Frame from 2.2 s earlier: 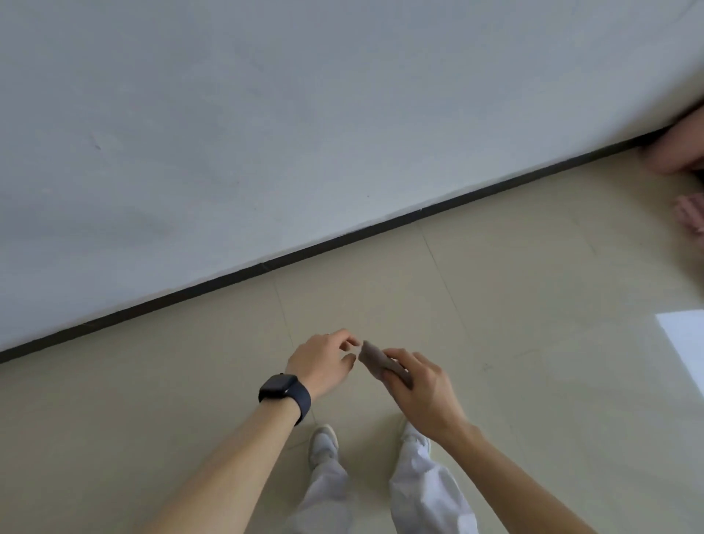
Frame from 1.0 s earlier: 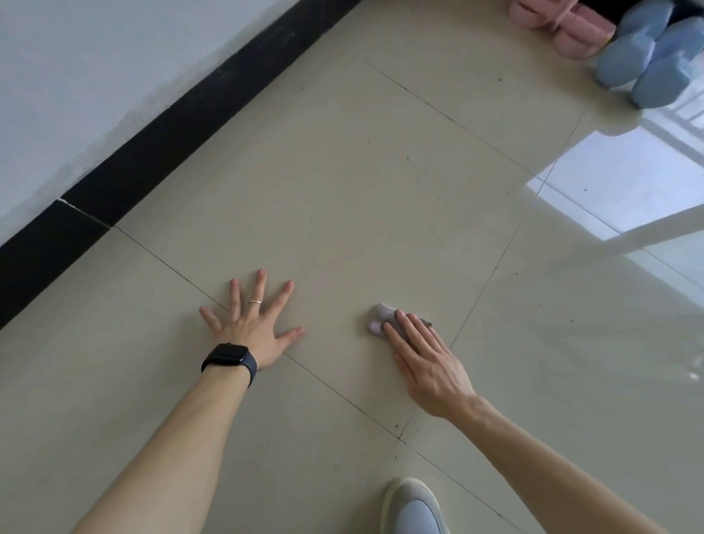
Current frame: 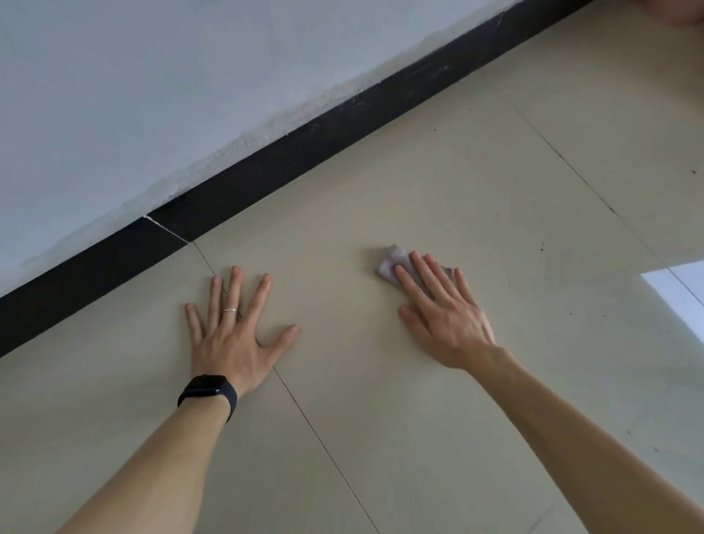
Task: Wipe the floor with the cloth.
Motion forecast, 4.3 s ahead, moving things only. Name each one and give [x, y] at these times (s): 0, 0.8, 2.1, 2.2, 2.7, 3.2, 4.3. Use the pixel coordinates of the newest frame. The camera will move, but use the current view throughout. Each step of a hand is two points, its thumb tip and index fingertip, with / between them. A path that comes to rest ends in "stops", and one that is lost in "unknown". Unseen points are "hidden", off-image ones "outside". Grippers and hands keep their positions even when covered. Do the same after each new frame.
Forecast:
small gray folded cloth: [407, 269] [336, 164] [490, 342] [441, 398] [447, 492] outside [253, 370]
left hand: [292, 327]/[262, 276] [284, 324]/[264, 277] [352, 443]/[350, 391] [350, 441]/[350, 391] [348, 444]/[347, 391] [260, 478]/[272, 428] [129, 428]/[108, 368]
right hand: [405, 304]/[405, 264] [311, 199]/[328, 167] [461, 373]/[482, 335] [423, 444]/[438, 395] [410, 530]/[442, 485] outside [257, 411]/[255, 366]

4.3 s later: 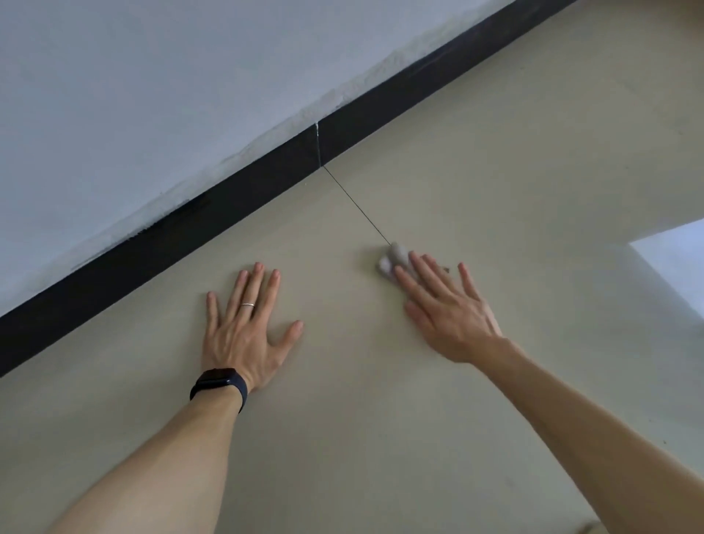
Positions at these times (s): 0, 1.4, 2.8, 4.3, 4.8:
small gray folded cloth: [404, 265] [378, 322] outside [166, 321] [210, 259]
left hand: [296, 322]/[271, 271] [295, 325]/[273, 275] [248, 439]/[237, 382] [181, 423]/[166, 369] [182, 424]/[168, 369]
right hand: [412, 299]/[403, 263] [394, 355]/[375, 321] outside [176, 335]/[163, 296] [216, 278]/[221, 241]

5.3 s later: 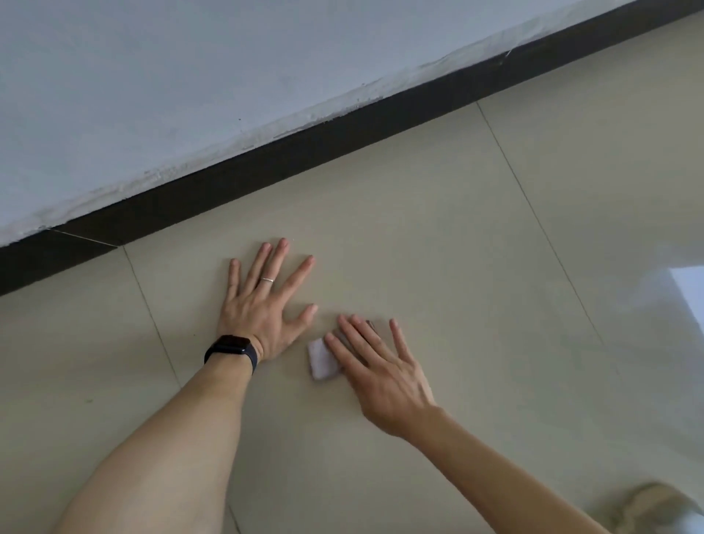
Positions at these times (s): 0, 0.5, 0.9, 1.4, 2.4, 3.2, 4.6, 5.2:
small gray folded cloth: [332, 353] [381, 444] [466, 461] [479, 378] [349, 346] [168, 405] [161, 241] [42, 495]
left hand: [311, 306]/[307, 257] [342, 387]/[337, 338] [351, 419]/[348, 367] [358, 426]/[351, 366] [283, 507]/[266, 438] [55, 365]/[42, 323] [56, 369]/[51, 326] [51, 371]/[47, 329]
right hand: [357, 371]/[336, 332] [392, 470]/[393, 427] [455, 485]/[486, 456] [482, 411]/[497, 368] [356, 368]/[363, 330] [177, 418]/[175, 374] [153, 264]/[180, 228] [79, 509]/[47, 465]

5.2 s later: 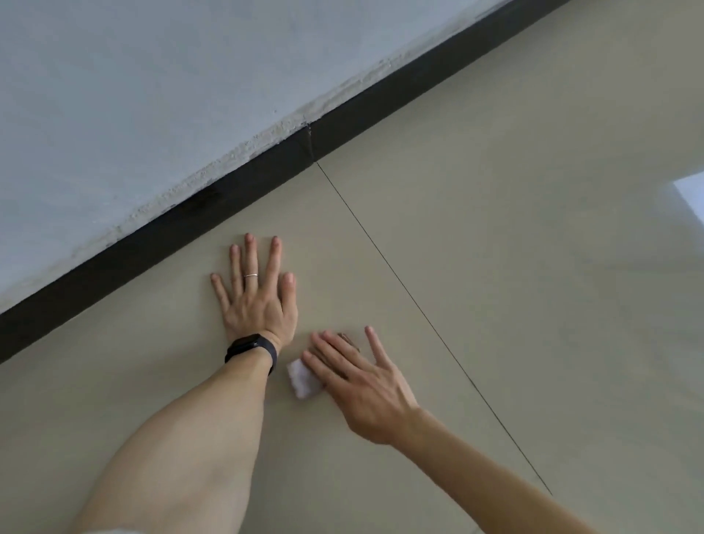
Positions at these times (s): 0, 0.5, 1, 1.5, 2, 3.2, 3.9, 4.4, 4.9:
small gray folded cloth: [312, 373] [404, 419] [466, 457] [413, 486] [325, 477] [242, 413] [317, 179] [283, 237] [312, 344]
left hand: [283, 277]/[269, 242] [306, 290]/[289, 253] [418, 398]/[417, 356] [400, 409]/[399, 368] [275, 430]/[260, 388] [192, 399]/[176, 362] stops
right hand: [341, 384]/[312, 347] [427, 439]/[417, 399] [470, 483]/[483, 445] [428, 507]/[425, 468] [349, 490]/[327, 456] [271, 402]/[229, 386] [322, 201]/[332, 167] [299, 256]/[291, 219] [340, 360]/[314, 322]

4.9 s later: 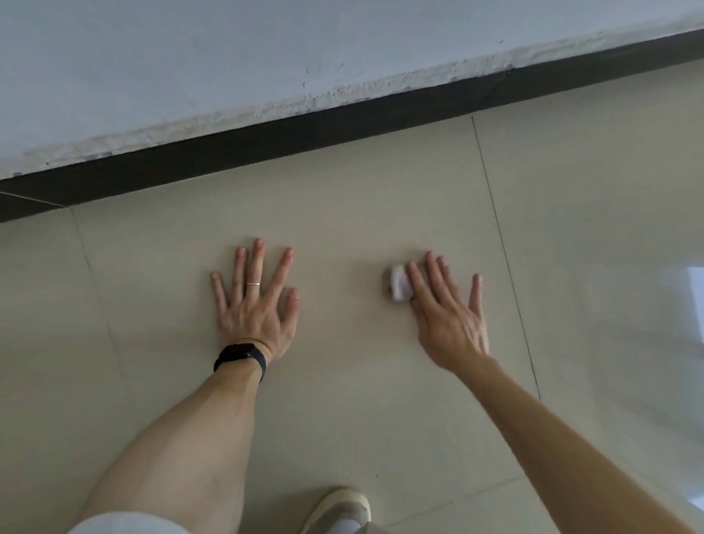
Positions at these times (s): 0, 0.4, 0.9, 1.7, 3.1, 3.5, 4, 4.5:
small gray folded cloth: [406, 283] [426, 332] [415, 329] [466, 372] [262, 458] [390, 402] [488, 458] [389, 431]
left hand: [291, 293]/[284, 253] [292, 291]/[283, 254] [292, 413]/[272, 366] [341, 410]/[349, 371] [239, 404]/[243, 362] [240, 405]/[244, 363] [282, 433]/[283, 393] [210, 459]/[200, 415]
right hand: [425, 307]/[418, 264] [432, 352]/[441, 315] [420, 353]/[429, 318] [464, 394]/[480, 364] [279, 482]/[273, 439] [390, 428]/[405, 395] [477, 480]/[505, 456] [390, 455]/[406, 423]

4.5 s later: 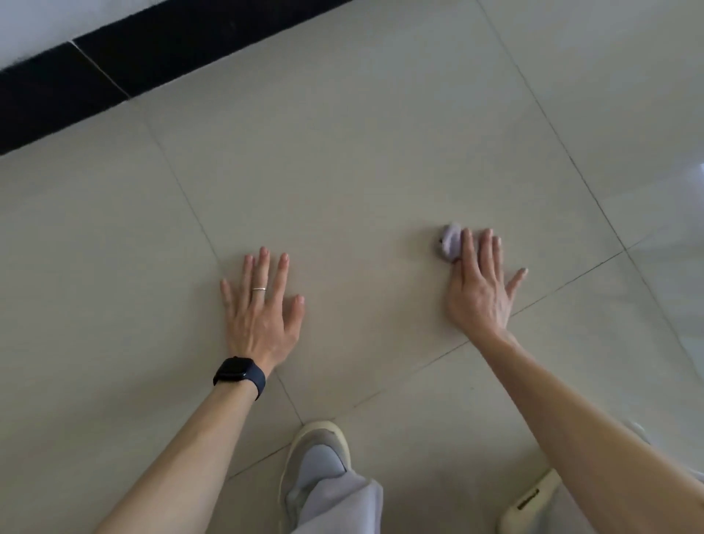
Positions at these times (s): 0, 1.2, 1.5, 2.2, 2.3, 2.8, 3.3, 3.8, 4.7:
small gray folded cloth: [456, 243] [278, 193] [256, 247] [288, 60] [241, 76] [230, 53] [173, 192] [229, 316] [198, 267]
left hand: [296, 298]/[279, 260] [212, 326]/[206, 300] [162, 257]/[136, 225] [137, 230]/[104, 201] [137, 231]/[104, 202] [137, 230]/[101, 201] [137, 231]/[101, 201] [146, 266]/[124, 239] [126, 384]/[92, 362]
right hand: [463, 264]/[470, 230] [287, 213]/[286, 178] [285, 246]/[256, 224] [289, 74]/[299, 53] [246, 98]/[251, 67] [224, 75]/[251, 50] [199, 214]/[167, 180] [256, 330]/[216, 305] [224, 291]/[189, 253]

